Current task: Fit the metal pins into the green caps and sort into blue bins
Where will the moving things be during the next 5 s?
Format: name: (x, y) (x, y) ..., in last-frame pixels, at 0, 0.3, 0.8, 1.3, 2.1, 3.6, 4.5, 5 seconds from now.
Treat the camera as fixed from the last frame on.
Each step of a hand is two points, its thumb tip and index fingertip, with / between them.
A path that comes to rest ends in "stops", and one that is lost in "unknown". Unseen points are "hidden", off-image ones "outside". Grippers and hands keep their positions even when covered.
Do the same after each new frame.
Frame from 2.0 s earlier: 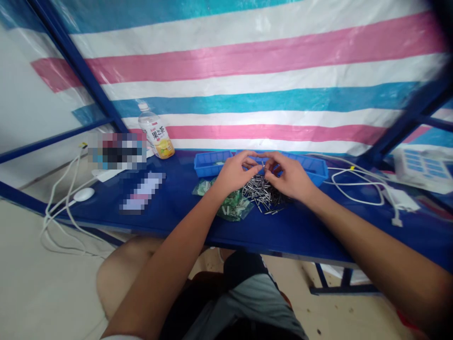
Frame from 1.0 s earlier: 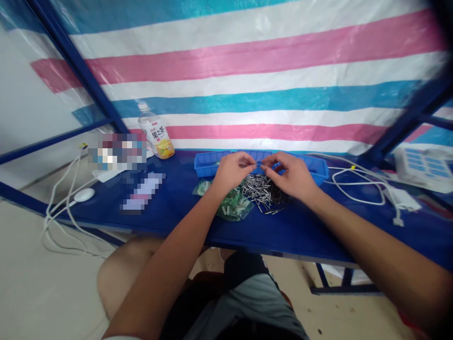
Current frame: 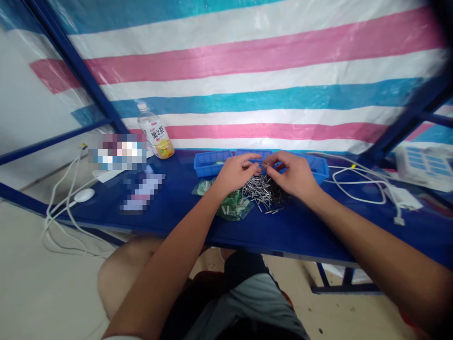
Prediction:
left hand: (257, 167)/(264, 159) (259, 164)/(263, 160) (257, 167)/(258, 164) (260, 167)/(260, 158) (261, 184)/(263, 178) (257, 169)/(260, 154) (259, 168)/(263, 166) (259, 166)/(261, 155)
right hand: (268, 169)/(264, 165) (264, 169)/(260, 166) (268, 165)/(264, 165) (266, 172)/(264, 169) (261, 162)/(267, 174) (261, 175)/(262, 171) (262, 165)/(264, 167) (262, 171)/(259, 158)

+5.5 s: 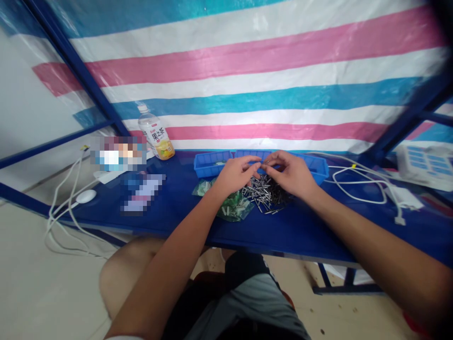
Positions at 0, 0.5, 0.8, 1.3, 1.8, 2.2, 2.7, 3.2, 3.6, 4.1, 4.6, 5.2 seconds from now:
left hand: (261, 166)/(264, 161) (253, 165)/(258, 162) (253, 166)/(251, 164) (256, 169)/(254, 163) (256, 163)/(255, 148) (248, 157)/(251, 148) (246, 155)/(252, 148) (253, 158)/(252, 145) (257, 166)/(257, 152) (259, 170)/(259, 158) stops
right hand: (264, 167)/(266, 164) (259, 172)/(260, 168) (261, 168)/(261, 167) (262, 171)/(259, 172) (263, 165)/(264, 171) (265, 163)/(271, 173) (248, 191)/(234, 187) (260, 166)/(262, 161) (260, 167)/(266, 153) (259, 171)/(263, 159) stops

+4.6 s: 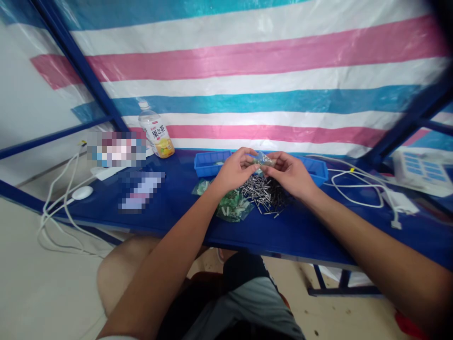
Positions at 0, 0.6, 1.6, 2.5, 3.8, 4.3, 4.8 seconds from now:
small clear plastic bag with green caps: (261, 161) (259, 164) (224, 149) hidden hidden hidden hidden
left hand: (260, 168)/(257, 158) (259, 168)/(258, 157) (227, 153)/(230, 148) (237, 156)/(239, 157) (261, 167)/(257, 151) (257, 166)/(253, 152) (259, 169)/(254, 159)
right hand: (261, 170)/(265, 161) (261, 170)/(266, 161) (263, 166)/(264, 159) (239, 217)/(231, 202) (262, 162)/(262, 164) (258, 169)/(262, 159) (260, 166)/(263, 161)

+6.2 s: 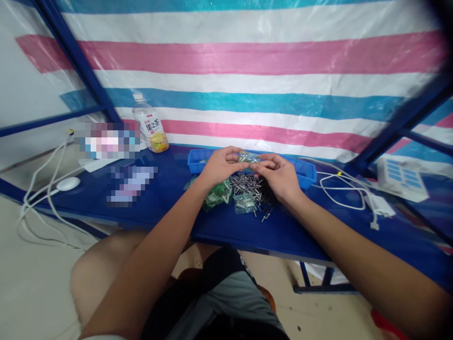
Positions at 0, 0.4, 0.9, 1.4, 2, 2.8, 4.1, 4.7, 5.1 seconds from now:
small clear plastic bag with green caps: (247, 158) (248, 159) (248, 151) (219, 154) hidden hidden hidden hidden hidden
left hand: (249, 166)/(245, 155) (248, 166)/(247, 154) (235, 159)/(244, 155) (219, 157)/(226, 152) (227, 155)/(232, 153) (250, 169)/(260, 163) (249, 169)/(254, 164) (243, 164)/(242, 158) (245, 169)/(247, 159)
right hand: (252, 166)/(260, 159) (251, 166)/(256, 162) (259, 163)/(254, 162) (247, 179)/(242, 177) (251, 181)/(245, 182) (253, 167)/(260, 159) (254, 172)/(249, 169) (255, 166)/(254, 164) (253, 172)/(250, 168)

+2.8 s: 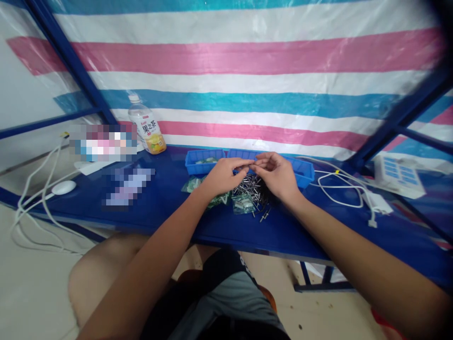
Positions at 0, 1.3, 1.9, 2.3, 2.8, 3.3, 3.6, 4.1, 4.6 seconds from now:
left hand: (248, 169)/(258, 163) (247, 169)/(252, 164) (241, 164)/(240, 159) (243, 169)/(245, 159) (249, 168)/(246, 148) (247, 168)/(252, 163) (244, 167)/(239, 163) (245, 169)/(242, 165) (248, 164)/(246, 155)
right hand: (251, 167)/(258, 159) (252, 172)/(247, 169) (253, 166)/(252, 165) (251, 172)/(248, 168) (253, 174)/(248, 158) (251, 171)/(249, 167) (248, 171)/(246, 168) (254, 172)/(251, 171) (250, 168)/(249, 172)

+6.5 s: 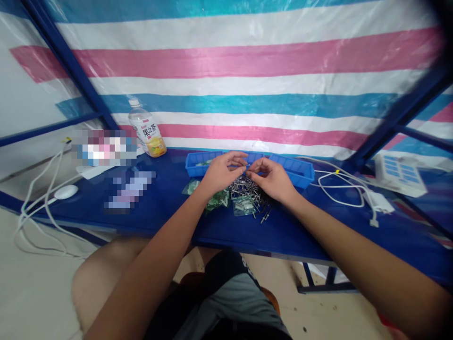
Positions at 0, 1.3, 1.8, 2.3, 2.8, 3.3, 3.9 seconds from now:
left hand: (245, 170)/(248, 159) (245, 170)/(242, 166) (246, 173)/(243, 168) (248, 169)/(247, 160) (246, 171)/(250, 166) (243, 170)/(235, 165) (245, 175)/(245, 166)

